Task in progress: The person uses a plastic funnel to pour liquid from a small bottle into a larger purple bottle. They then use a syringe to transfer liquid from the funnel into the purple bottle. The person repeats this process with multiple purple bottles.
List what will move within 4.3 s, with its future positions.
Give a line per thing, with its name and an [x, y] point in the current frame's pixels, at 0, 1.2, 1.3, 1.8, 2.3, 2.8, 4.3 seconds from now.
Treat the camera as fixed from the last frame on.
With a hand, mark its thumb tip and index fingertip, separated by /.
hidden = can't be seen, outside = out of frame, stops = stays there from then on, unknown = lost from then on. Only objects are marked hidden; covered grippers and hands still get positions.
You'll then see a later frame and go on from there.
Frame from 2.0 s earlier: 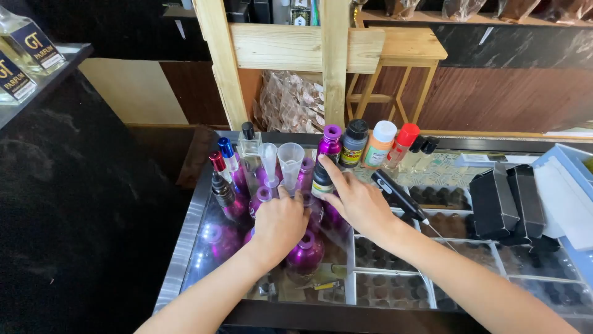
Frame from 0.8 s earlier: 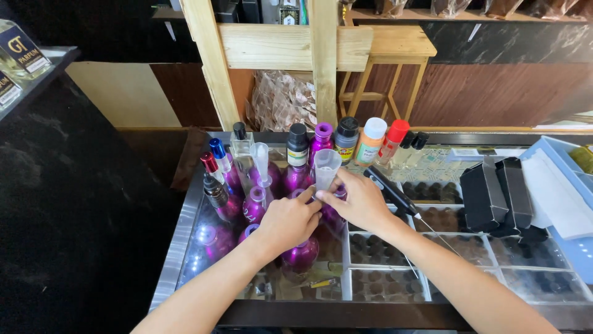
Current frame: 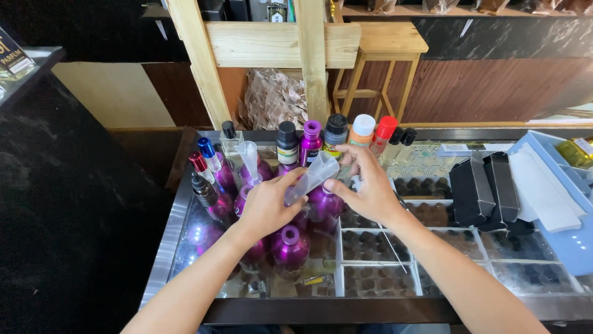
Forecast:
large clear plastic measuring cone: [313, 177] [307, 178] [308, 182] [312, 185] [337, 171] [339, 177] [320, 164]
left hand: [303, 202]/[306, 169] [308, 207]/[303, 183] [314, 211]/[305, 190] [316, 212]/[302, 196] [311, 205]/[306, 186] [313, 212]/[314, 197] [313, 211]/[303, 204]
right hand: [327, 184]/[339, 148] [348, 165]/[346, 162] [350, 165]/[350, 164] [321, 202]/[323, 169] [331, 188]/[336, 170] [351, 174]/[350, 162] [316, 216]/[317, 206]

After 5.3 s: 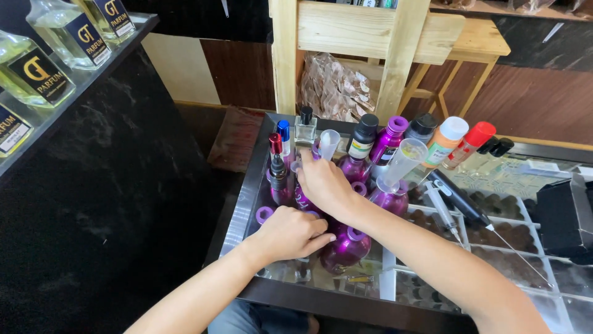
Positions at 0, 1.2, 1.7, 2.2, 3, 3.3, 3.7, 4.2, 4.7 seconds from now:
large clear plastic measuring cone: [402, 164] [414, 169] [417, 171] [418, 169] [416, 175] [413, 175] [409, 181] [406, 186] [403, 189]
slim clear plastic measuring cone: [327, 148] [327, 148] [363, 173] [372, 171] [388, 175] [377, 167] [374, 162] [380, 161] [388, 164]
left hand: [330, 237]/[309, 238] [351, 202]/[340, 176] [363, 207]/[366, 202] [383, 187]/[378, 166] [397, 194]/[386, 171] [388, 180]/[378, 158] [385, 171]/[383, 153] [385, 167]/[388, 152] [386, 166]/[387, 156]
right hand: [298, 174]/[302, 160] [403, 191]/[423, 179] [405, 195]/[423, 180] [407, 193]/[424, 172] [409, 197]/[422, 162] [405, 199]/[417, 183] [401, 206]/[416, 199] [398, 210]/[412, 200] [395, 210]/[404, 200]

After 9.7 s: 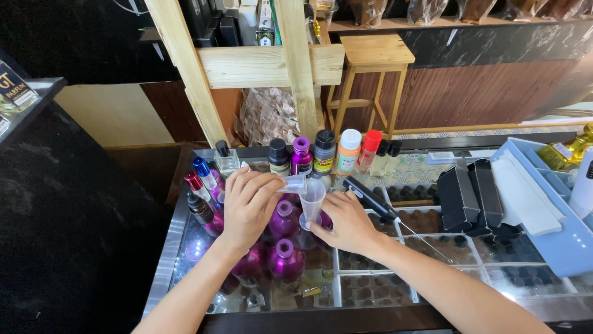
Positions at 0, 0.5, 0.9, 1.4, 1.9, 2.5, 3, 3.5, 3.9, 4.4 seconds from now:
left hand: [282, 186]/[282, 179] [282, 186]/[283, 179] [283, 186]/[283, 179] [283, 186]/[284, 180] [283, 187]/[284, 180] [283, 186]/[284, 179] [283, 186]/[284, 179] [282, 185]/[285, 179] [286, 184]/[290, 181] [296, 188]/[303, 183]

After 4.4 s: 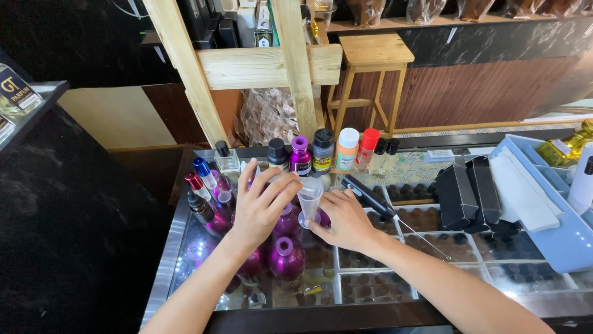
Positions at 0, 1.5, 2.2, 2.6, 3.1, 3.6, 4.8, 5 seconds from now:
large clear plastic measuring cone: [309, 199] [315, 193] stops
slim clear plastic measuring cone: [296, 184] [275, 177] [278, 181] [277, 179] [274, 172] stops
small dropper bottle with white tip: hidden [244, 172] [244, 172] [244, 172] [244, 172] [244, 172] [259, 199] [311, 223]
left hand: [294, 186]/[301, 181] [282, 185]/[270, 165] [283, 202]/[274, 186] [281, 200]/[276, 197] [275, 194]/[272, 191] [280, 213]/[266, 214] [263, 242]/[248, 246] [276, 233]/[269, 228]
right hand: [306, 220]/[312, 207] [316, 216]/[322, 201] [313, 216]/[315, 193] [312, 214]/[320, 204] [314, 211]/[325, 204] [299, 232]/[307, 225] [257, 205]/[255, 195] [306, 230]/[310, 222]

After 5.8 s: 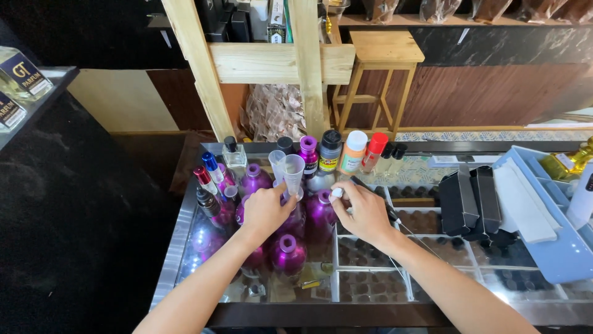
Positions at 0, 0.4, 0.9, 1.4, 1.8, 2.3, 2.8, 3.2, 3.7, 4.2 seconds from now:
large clear plastic measuring cone: [293, 175] [291, 178] [308, 179] [309, 182] [309, 182] [309, 182] [309, 182] [321, 180] [332, 178] [331, 177]
small dropper bottle with white tip: [336, 195] [333, 196] [322, 206] [315, 212] [316, 213] [314, 209] [299, 205] [285, 195] [286, 192] [289, 196]
left hand: [298, 199]/[289, 189] [296, 200]/[287, 193] [308, 211]/[298, 198] [319, 224]/[314, 212] [316, 226]/[314, 222] [318, 223]/[314, 219] [302, 215]/[308, 214] [287, 191]/[297, 192] [290, 183]/[298, 188] [289, 180]/[302, 189]
right hand: [334, 198]/[333, 190] [331, 199]/[329, 192] [319, 208]/[321, 195] [317, 210]/[318, 202] [322, 210]/[314, 202] [328, 211]/[322, 203] [321, 199]/[327, 171] [315, 195]/[321, 173] [324, 198]/[338, 185] [324, 199]/[336, 183]

